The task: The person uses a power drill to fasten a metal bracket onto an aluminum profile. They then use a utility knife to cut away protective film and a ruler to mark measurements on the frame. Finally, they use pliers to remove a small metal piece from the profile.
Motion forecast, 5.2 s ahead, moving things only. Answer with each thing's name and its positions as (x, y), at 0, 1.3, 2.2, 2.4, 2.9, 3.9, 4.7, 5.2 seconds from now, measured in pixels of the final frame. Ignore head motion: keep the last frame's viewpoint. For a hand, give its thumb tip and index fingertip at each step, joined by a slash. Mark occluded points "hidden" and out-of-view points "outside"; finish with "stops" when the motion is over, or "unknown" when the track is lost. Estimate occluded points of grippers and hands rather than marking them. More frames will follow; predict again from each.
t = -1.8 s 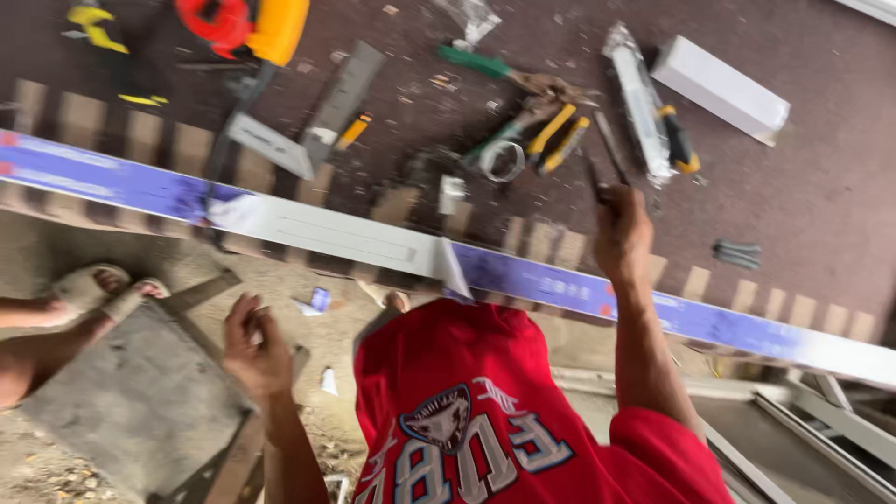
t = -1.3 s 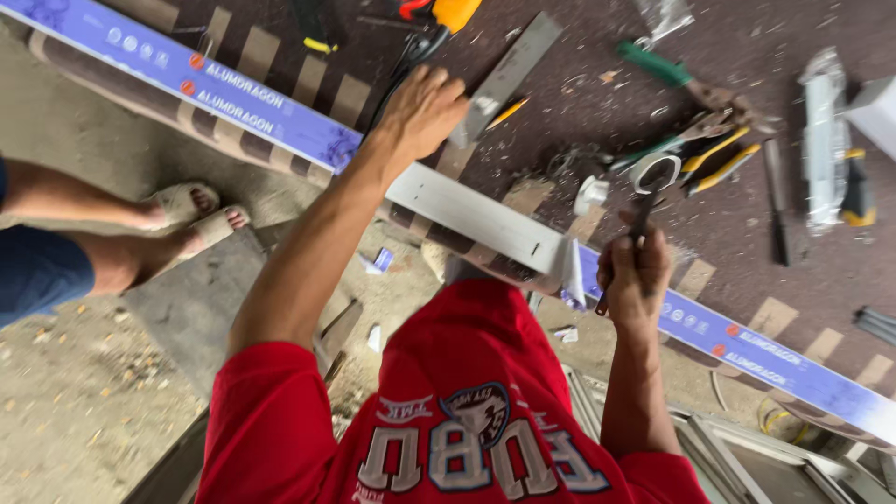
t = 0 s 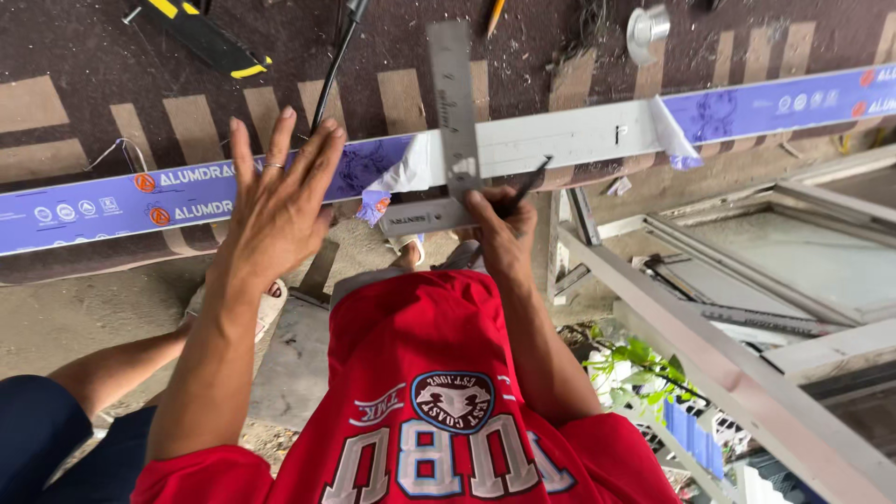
thin dark scoring blade with orange end: (508, 210) (517, 213) (491, 187) (473, 177) (457, 167) (460, 159) (457, 171) (461, 156)
steel try square: (456, 147) (431, 117) stops
left hand: (346, 218)/(339, 130) (437, 222)/(442, 148) (440, 228)/(440, 153) (437, 224)/(439, 153) (434, 218)/(435, 153) (438, 216)/(438, 147) (431, 215)/(433, 147) (442, 216)/(438, 148)
right hand: (475, 193)/(475, 198) (514, 204)/(523, 177) (485, 188)/(493, 152) (473, 182)/(476, 143) (465, 181)/(460, 135) (465, 183)/(465, 137) (465, 202)/(456, 152) (465, 182)/(466, 136)

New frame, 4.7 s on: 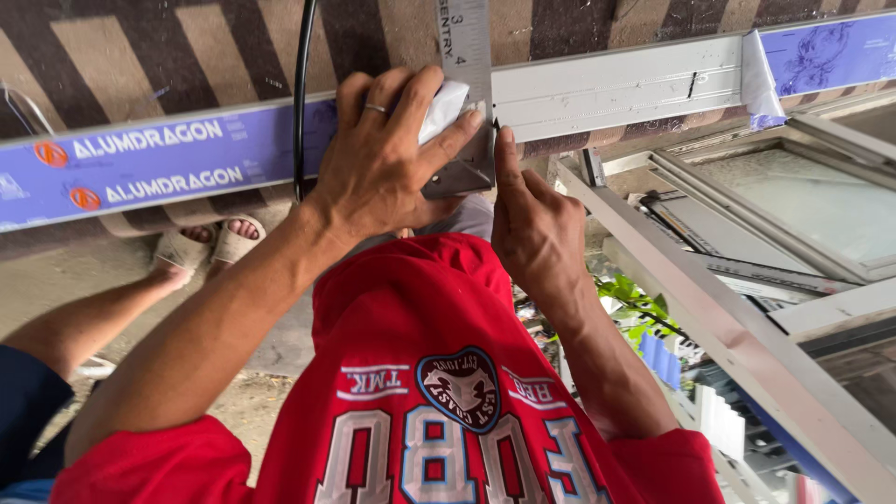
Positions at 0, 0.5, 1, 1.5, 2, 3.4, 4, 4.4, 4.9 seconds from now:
thin dark scoring blade with orange end: (497, 146) (495, 129) (493, 138) (492, 129) (496, 139) (575, 178) outside outside outside
steel try square: (468, 81) (452, 77) (461, 81) (454, 81) (462, 76) (448, 62) (396, 35) outside outside
left hand: (461, 200)/(470, 114) (476, 204)/(476, 115) (479, 209)/(473, 114) (475, 205)/(470, 117) (471, 201)/(472, 115) (474, 211)/(481, 117) (539, 145)/(489, 110) outside outside
right hand: (505, 186)/(503, 124) (508, 161)/(520, 104) (507, 182)/(510, 123) (501, 162)/(514, 106) (511, 177)/(518, 122) (581, 164)/(625, 123) outside outside outside

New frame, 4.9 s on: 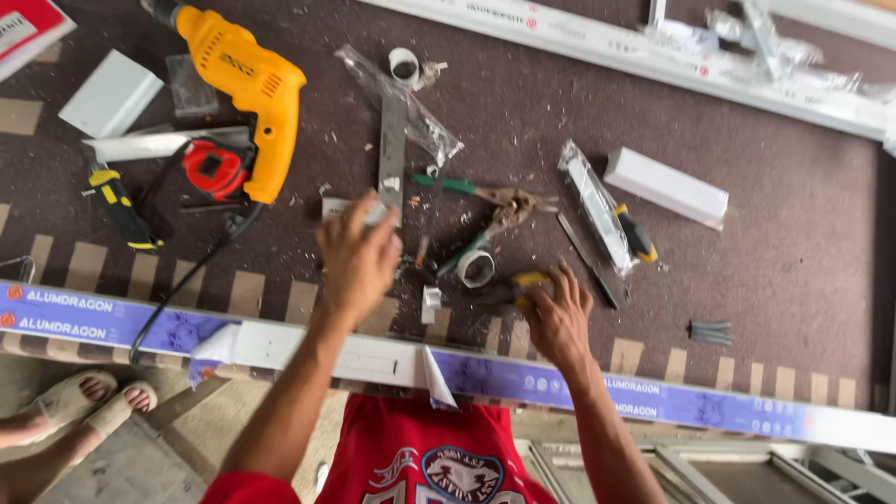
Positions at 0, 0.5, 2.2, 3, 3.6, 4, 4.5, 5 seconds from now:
yellow-handled pliers: (515, 290) (424, 289) (232, 294) (458, 409) (468, 420) (450, 406) (451, 399) (440, 355)
black and yellow screwdriver: (631, 228) (631, 228) (631, 228) (562, 384) (450, 385) (392, 346) (381, 360) (427, 321)
left hand: (401, 249)/(399, 219) (431, 321)/(432, 290) (272, 309)/(244, 296) (460, 430)/(458, 419) (431, 450)/(420, 459) (401, 450)/(399, 456) (403, 436)/(397, 442) (389, 395)/(388, 413)
right hand: (526, 304)/(528, 291) (433, 315)/(430, 280) (547, 318)/(558, 303) (556, 410)/(537, 382) (444, 413)/(444, 404) (391, 361)/(391, 354) (384, 371)/(381, 363) (437, 351)/(421, 324)

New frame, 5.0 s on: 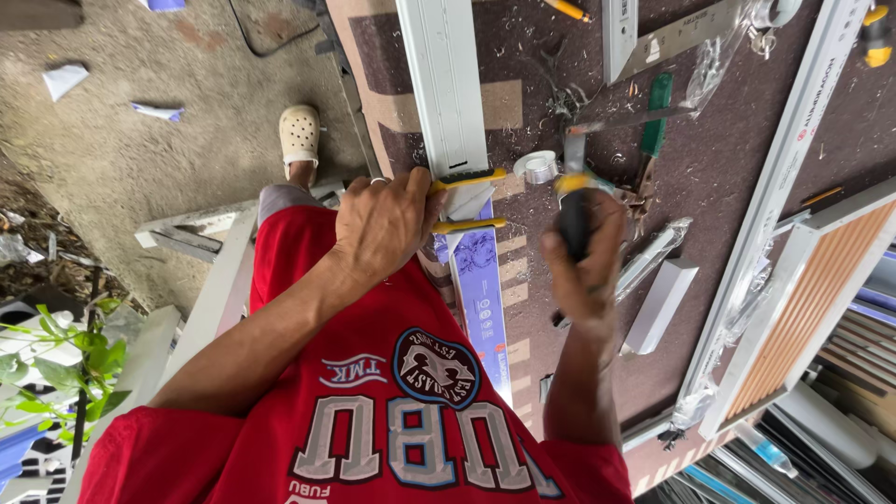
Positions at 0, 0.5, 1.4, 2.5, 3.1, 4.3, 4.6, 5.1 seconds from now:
yellow-handled pliers: (448, 203) (452, 203) (457, 204) (452, 206) (451, 214) (446, 186) (443, 184) (440, 164)
black and yellow screwdriver: (574, 203) (501, 197) (485, 206) (485, 205) (486, 212) (482, 184) (482, 181) (475, 157)
thin aluminum strip: hidden hidden hidden hidden hidden (460, 143) (459, 128) (456, 114)
left hand: (444, 192)/(413, 198) (449, 195)/(419, 195) (458, 197)/(424, 205) (453, 200)/(419, 202) (452, 207)/(422, 205) (445, 176)/(416, 181) (440, 174)/(416, 173) (437, 149)/(409, 154)
right hand: (552, 234)/(577, 201) (507, 226)/(512, 187) (476, 229)/(493, 196) (481, 224)/(488, 193) (478, 222)/(490, 197) (477, 203)/(488, 173) (478, 193)/(488, 162) (471, 175)/(484, 144)

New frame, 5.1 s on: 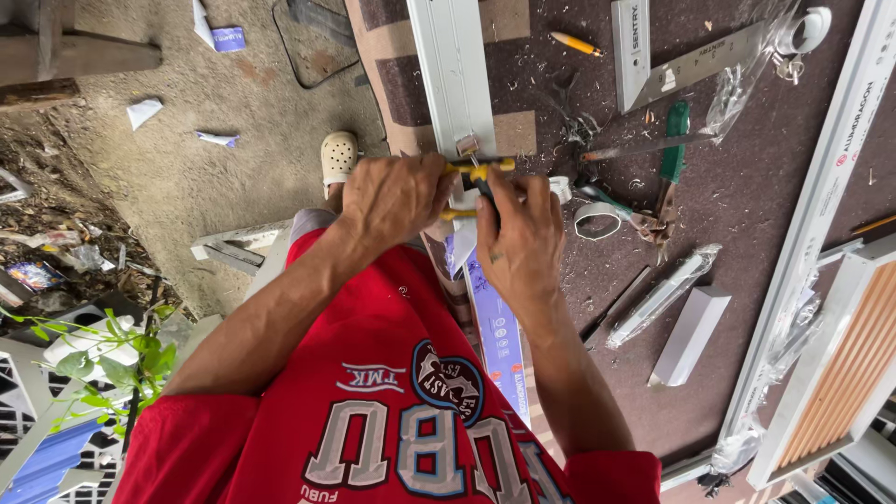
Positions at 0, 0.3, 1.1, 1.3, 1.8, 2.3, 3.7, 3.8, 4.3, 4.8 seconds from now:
yellow-handled pliers: (454, 190) (452, 184) (446, 153) (440, 142) (435, 122) (433, 102) (410, 71) (406, 67) stops
black and yellow screwdriver: (483, 185) (480, 185) (476, 151) (475, 131) (471, 112) (467, 96) (465, 69) (469, 64) (473, 63) (462, 67)
thin aluminum strip: (468, 146) (463, 120) (448, 79) (447, 90) (436, 62) (430, 36) (416, 9) (421, 5) outside outside
left hand: (451, 177)/(425, 181) (454, 172)/(426, 171) (448, 139)/(419, 137) (438, 125)/(411, 129) (439, 104)/(408, 105) (437, 88)/(401, 96) (422, 54)/(382, 57) (423, 49)/(387, 52) (421, 50)/(379, 54) (422, 47)/(374, 48)
right hand: (482, 201)/(494, 173) (473, 196)/(488, 165) (469, 172)/(483, 140) (479, 158)/(491, 131) (467, 124)/(481, 94) (458, 113)/(478, 79) (468, 85)/(480, 56) (470, 81)/(478, 53) (471, 73)/(479, 41) (460, 78)/(472, 48)

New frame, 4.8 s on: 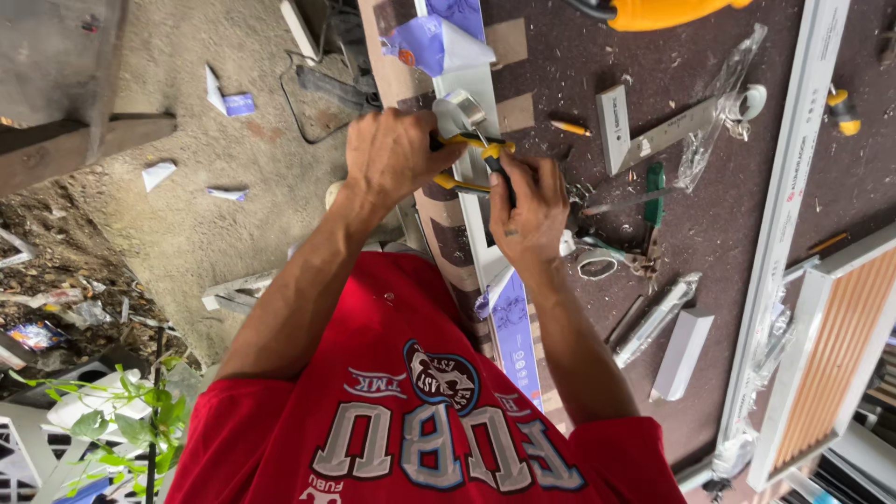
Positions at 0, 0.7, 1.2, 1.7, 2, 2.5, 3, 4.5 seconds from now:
yellow-handled pliers: (448, 161) (453, 162) (454, 163) (454, 160) (452, 160) (450, 159) (450, 164) (592, 171)
black and yellow screwdriver: (496, 164) (500, 164) (499, 172) (498, 165) (501, 165) (497, 171) (497, 165) (644, 286)
left hand: (463, 149)/(424, 150) (460, 152)/(424, 143) (462, 160)/(424, 145) (461, 153)/(424, 143) (460, 153)/(422, 145) (460, 150)/(426, 146) (464, 151)/(427, 146) (451, 97)/(440, 97)
right hand: (494, 172)/(503, 150) (499, 175)/(501, 152) (499, 183)/(504, 162) (498, 179)/(502, 158) (497, 178)/(503, 156) (498, 181)/(505, 163) (497, 176)/(503, 157) (520, 279)/(545, 262)

